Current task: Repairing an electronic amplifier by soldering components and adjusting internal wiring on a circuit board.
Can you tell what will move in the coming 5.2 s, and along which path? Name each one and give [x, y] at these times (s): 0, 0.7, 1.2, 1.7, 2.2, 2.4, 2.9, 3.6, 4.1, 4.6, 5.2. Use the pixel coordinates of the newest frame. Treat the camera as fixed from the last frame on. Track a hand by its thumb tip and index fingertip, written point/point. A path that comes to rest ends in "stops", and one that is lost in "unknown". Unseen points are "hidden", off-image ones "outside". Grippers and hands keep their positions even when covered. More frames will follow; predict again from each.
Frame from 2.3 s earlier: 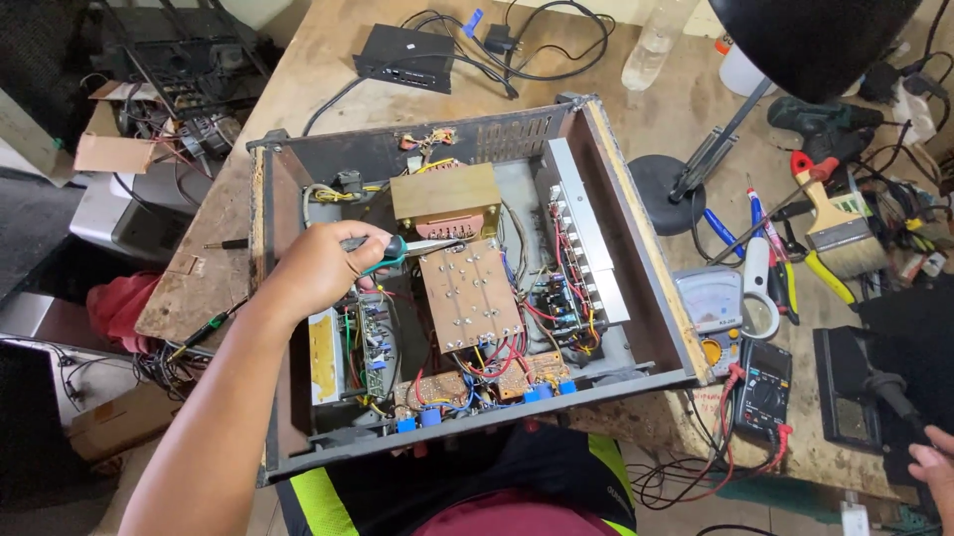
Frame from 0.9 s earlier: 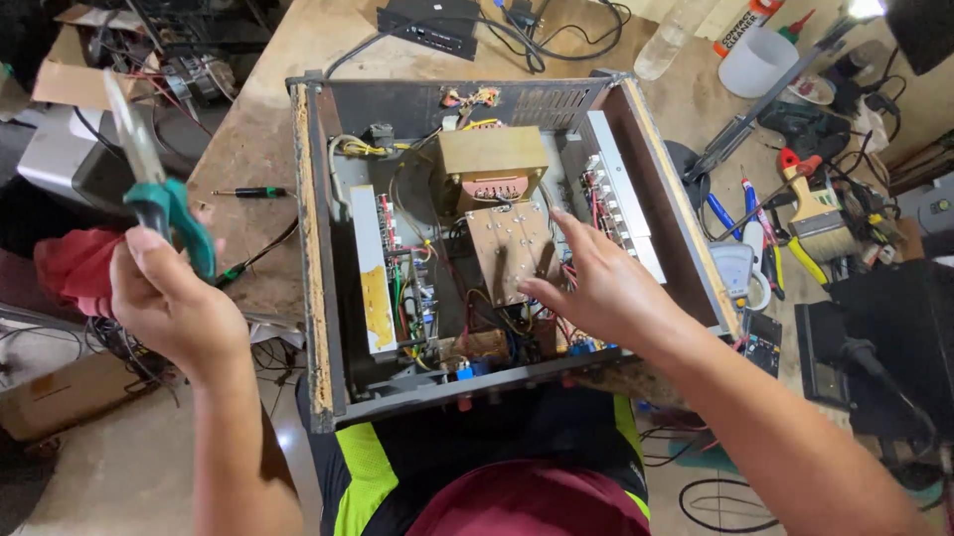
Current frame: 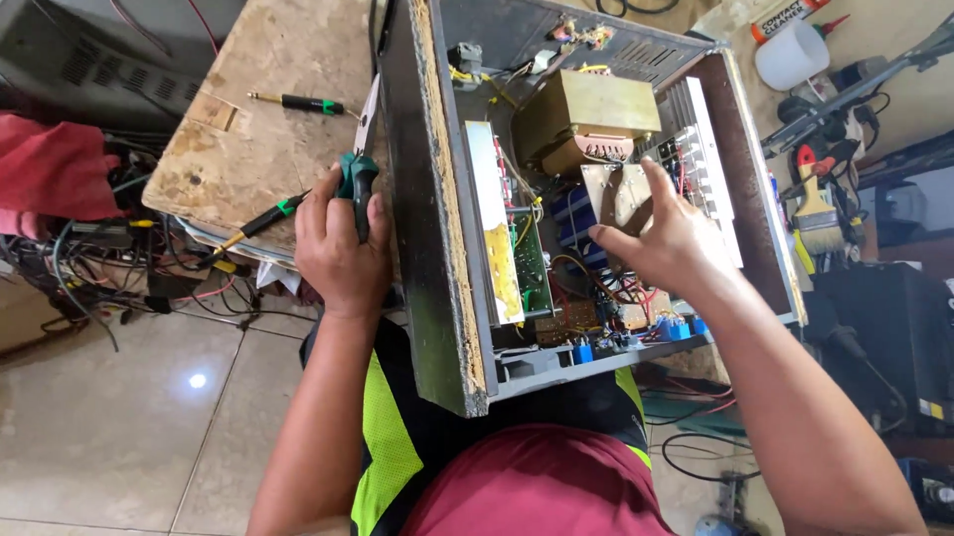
green-handled long-nose pliers: [358, 164] [368, 162] [379, 171] hidden hidden hidden hidden [385, 165] stops
left hand: [378, 196]/[357, 215] [380, 192]/[362, 211] [392, 196]/[365, 219] [352, 193]/[355, 198] [332, 196]/[333, 203] [353, 206]/[354, 214] [386, 148]/[379, 156] [397, 179]/[367, 179] [390, 190]/[376, 185] [397, 183]/[377, 185] [398, 184]/[375, 185]
right hand: [593, 231]/[648, 165] [649, 244]/[675, 191] [796, 264]/[816, 241] [795, 255]/[805, 234] [797, 257]/[801, 235] [803, 254]/[808, 231] [810, 257]/[801, 237] [788, 258]/[787, 245] [779, 254]/[779, 236] [769, 249]/[739, 223] [768, 253]/[739, 220]

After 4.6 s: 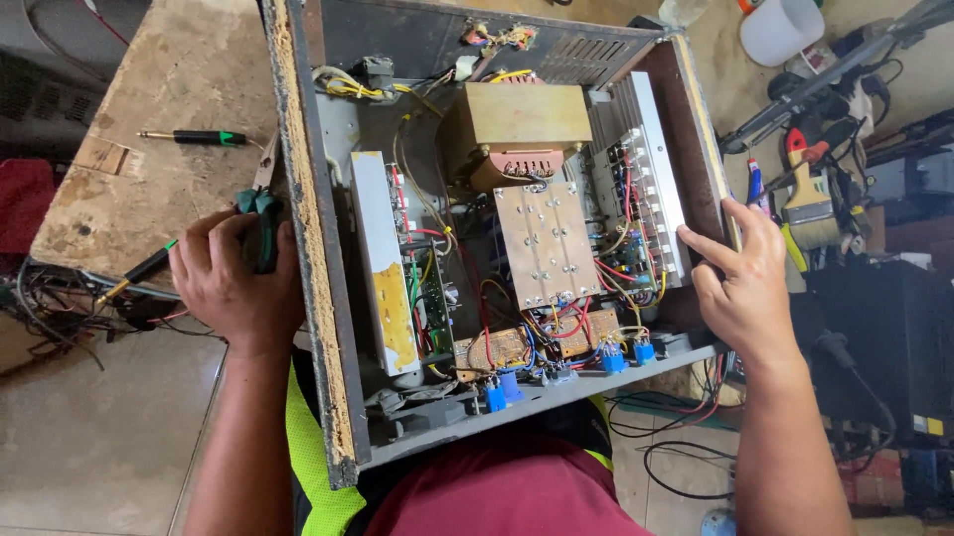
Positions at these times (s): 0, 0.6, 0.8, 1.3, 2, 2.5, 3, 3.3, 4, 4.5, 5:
green-handled long-nose pliers: [261, 201] [255, 198] [256, 199] [262, 200] [251, 204] [205, 169] [244, 176] [244, 176] hidden hidden hidden
open amplifier chassis: [519, 226] [519, 226] [519, 226] [519, 226] [519, 226] [519, 226] [537, 227] [534, 225] [488, 208] [520, 214] [520, 216]
left hand: [279, 220]/[253, 225] [280, 221]/[251, 225] [280, 220]/[252, 225] [283, 222]/[256, 224] [279, 229]/[255, 219] [238, 194]/[216, 190] [273, 414]/[304, 353] [336, 450]/[308, 366] [222, 289]/[222, 231] [432, 252]/[406, 210] [612, 255]/[551, 156]
right hand: [710, 265]/[679, 236] [708, 270]/[678, 233] [707, 270]/[678, 232] [710, 271]/[680, 233] [703, 268]/[682, 233] [705, 268]/[689, 237] [751, 262]/[749, 220] [731, 272]/[752, 209] [704, 323]/[724, 279] [702, 330]/[722, 294] [707, 335]/[719, 303]

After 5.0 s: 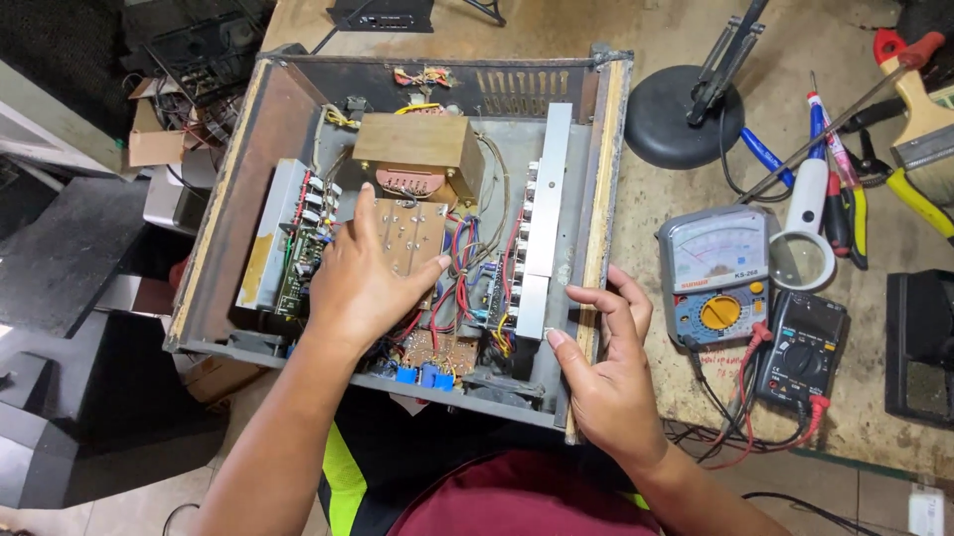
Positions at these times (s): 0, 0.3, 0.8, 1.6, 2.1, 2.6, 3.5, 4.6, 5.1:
left hand: [446, 262]/[364, 187] [427, 243]/[364, 179] [444, 249]/[370, 173] [443, 254]/[366, 179] [459, 480]/[443, 504] [482, 359]/[495, 346] [428, 306]/[357, 223] stops

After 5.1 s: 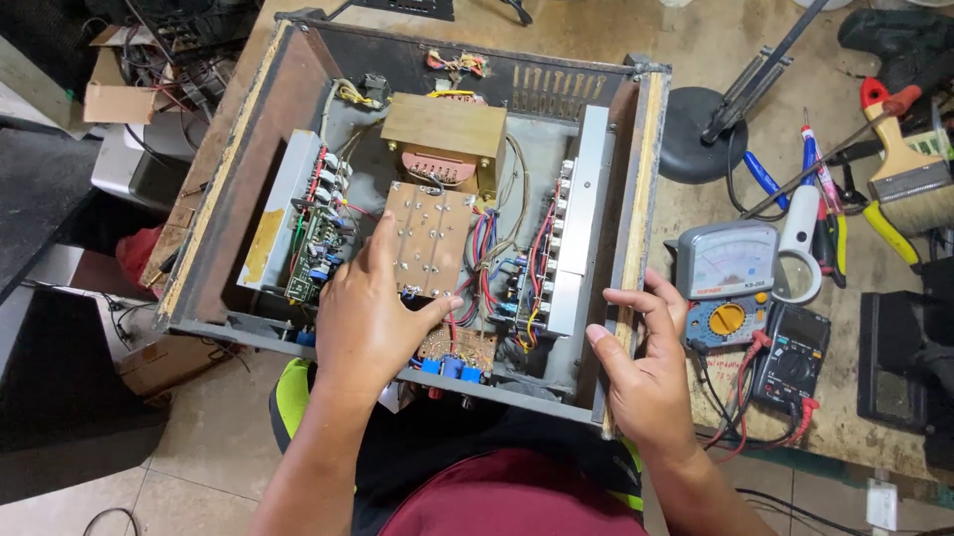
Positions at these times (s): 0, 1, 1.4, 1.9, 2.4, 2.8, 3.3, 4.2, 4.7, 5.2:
left hand: [457, 302]/[387, 214] [396, 270]/[373, 224] [398, 274]/[376, 230] [445, 300]/[382, 224] [453, 303]/[388, 222] [451, 304]/[392, 223] [450, 302]/[395, 220] [451, 304]/[391, 215] [455, 303]/[377, 204] [456, 304]/[378, 203]

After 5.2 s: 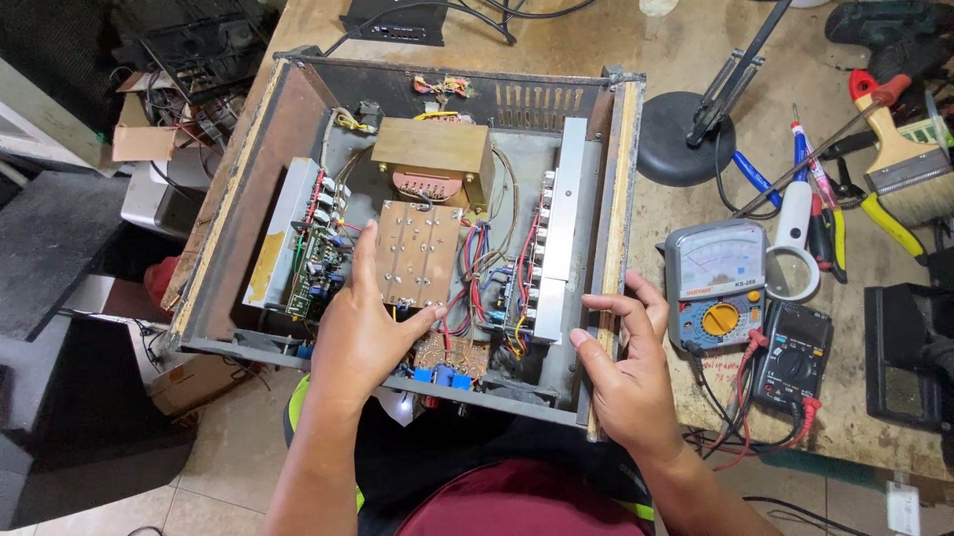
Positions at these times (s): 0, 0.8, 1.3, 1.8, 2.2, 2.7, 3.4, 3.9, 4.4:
left hand: [442, 313]/[366, 221] [439, 312]/[370, 225] [411, 295]/[353, 235] [222, 242]/[153, 215] [235, 248]/[171, 220] [246, 246]/[194, 217] [249, 247]/[205, 218] [246, 251]/[206, 218] [239, 246]/[200, 219]
right hand: [579, 335]/[583, 308] [578, 336]/[583, 309] [577, 338]/[592, 302] [539, 287]/[549, 257] [518, 248]/[516, 237] [557, 262]/[561, 255] [564, 266]/[569, 265] [559, 267]/[565, 266] [579, 283]/[586, 277]

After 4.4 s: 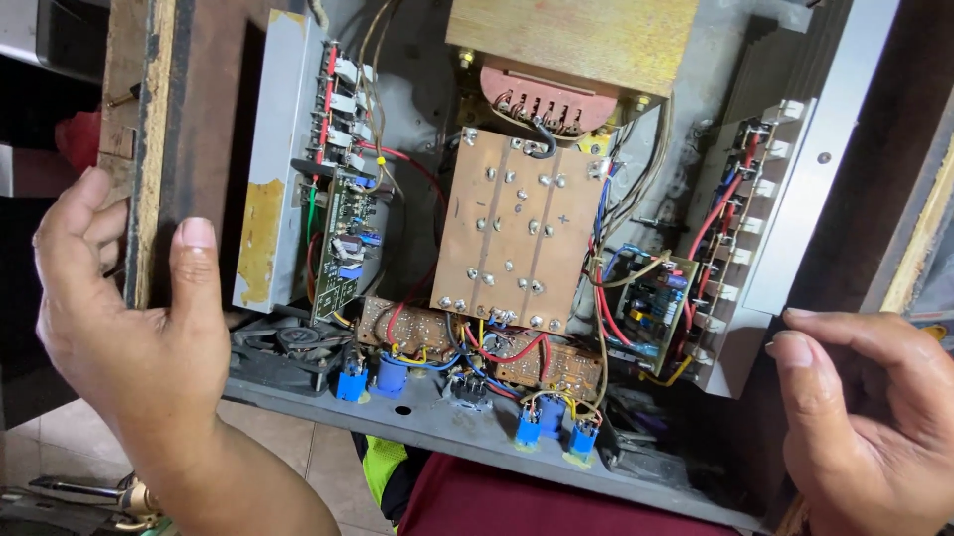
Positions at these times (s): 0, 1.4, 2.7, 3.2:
right hand: [793, 333]/[804, 322] [812, 293]/[809, 300] [811, 296]/[808, 303] [804, 292]/[807, 285]

